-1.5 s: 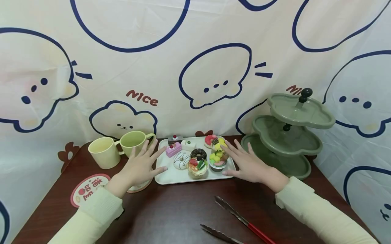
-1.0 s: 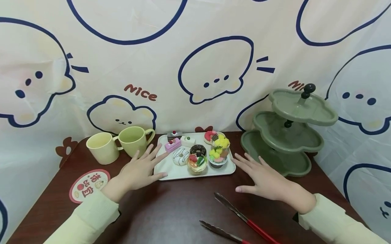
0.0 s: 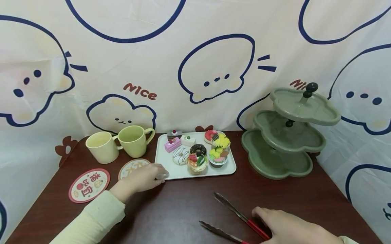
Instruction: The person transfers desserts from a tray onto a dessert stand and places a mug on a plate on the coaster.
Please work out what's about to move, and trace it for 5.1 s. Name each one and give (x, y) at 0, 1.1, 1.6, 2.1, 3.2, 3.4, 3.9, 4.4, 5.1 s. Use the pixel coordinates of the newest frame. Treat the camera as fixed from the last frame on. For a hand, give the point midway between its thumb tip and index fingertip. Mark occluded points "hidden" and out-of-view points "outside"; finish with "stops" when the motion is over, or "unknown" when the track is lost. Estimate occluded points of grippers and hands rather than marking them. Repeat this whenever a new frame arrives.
metal tongs with red handles: (242, 227) (245, 225) (249, 201) (256, 178) (259, 169) (256, 168) (251, 168) (247, 168) (245, 168)
right hand: (250, 232) (254, 237) (255, 211) (261, 185) (261, 174) (259, 173) (253, 172) (249, 171) (247, 171)

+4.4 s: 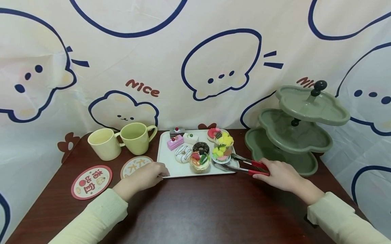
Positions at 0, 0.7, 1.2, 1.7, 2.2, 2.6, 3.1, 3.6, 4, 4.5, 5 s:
metal tongs with red handles: (250, 167) (248, 168) (254, 169) (264, 165) (272, 162) (279, 159) (283, 157) (280, 155) (280, 155) (280, 156) (282, 159)
fruit cupcake with brown wafer: (221, 155) (221, 155) (226, 154) (238, 149) (247, 144) (255, 139) (260, 137) stops
right hand: (252, 170) (250, 170) (255, 171) (266, 169) (275, 166) (281, 163) (284, 159) (281, 158) (280, 158) (282, 159) (286, 162)

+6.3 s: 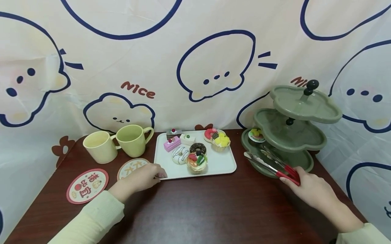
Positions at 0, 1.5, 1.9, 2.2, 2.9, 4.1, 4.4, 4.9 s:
metal tongs with red handles: (280, 170) (250, 160) (245, 160) (242, 160) (240, 160) (257, 162) (265, 165) (275, 169)
cupcake with yellow fruit and chocolate: (221, 142) (221, 142) (218, 142) (216, 142) (214, 142) (229, 141) (235, 144) (245, 147)
right hand: (284, 175) (253, 165) (247, 164) (244, 164) (242, 163) (258, 165) (265, 169) (276, 174)

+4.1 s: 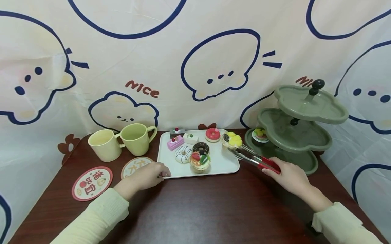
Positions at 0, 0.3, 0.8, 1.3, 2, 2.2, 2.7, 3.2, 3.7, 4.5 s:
metal tongs with red handles: (260, 162) (268, 165) (279, 170) (289, 174) (297, 175) (297, 174) (299, 176) (305, 180) (310, 184) (284, 177)
cupcake with yellow fruit and chocolate: (232, 141) (239, 143) (249, 147) (260, 149) (268, 149) stops
right hand: (261, 165) (269, 170) (280, 174) (291, 177) (299, 177) (300, 178) (302, 178) (309, 183) (315, 189) (286, 181)

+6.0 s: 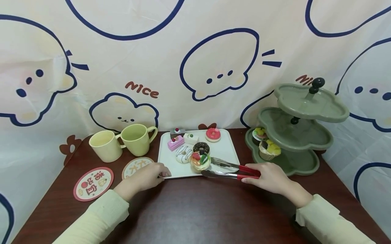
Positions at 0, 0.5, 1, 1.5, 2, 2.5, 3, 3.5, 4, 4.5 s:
metal tongs with red handles: (238, 172) (232, 171) (230, 170) (233, 169) (229, 168) (231, 169) (236, 167) (246, 166) (263, 167) (279, 173)
cupcake with red and green fruit: (200, 161) (200, 161) (199, 161) (201, 159) (198, 158) (199, 158) (204, 154) (214, 149) (230, 146) (245, 150)
right hand: (240, 173) (233, 172) (232, 171) (234, 169) (231, 168) (232, 169) (239, 168) (250, 168) (266, 169) (283, 177)

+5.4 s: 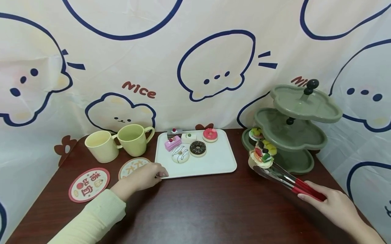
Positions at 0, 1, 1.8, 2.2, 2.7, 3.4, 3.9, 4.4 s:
metal tongs with red handles: (294, 185) (319, 190) (323, 175) (320, 171) (317, 169) (321, 172) (326, 179) (323, 185)
cupcake with red and green fruit: (260, 159) (286, 161) (297, 153) (299, 153) hidden hidden hidden hidden
right hand: (299, 188) (327, 197) (329, 179) (325, 176) (321, 174) (327, 179) (333, 188) (331, 191)

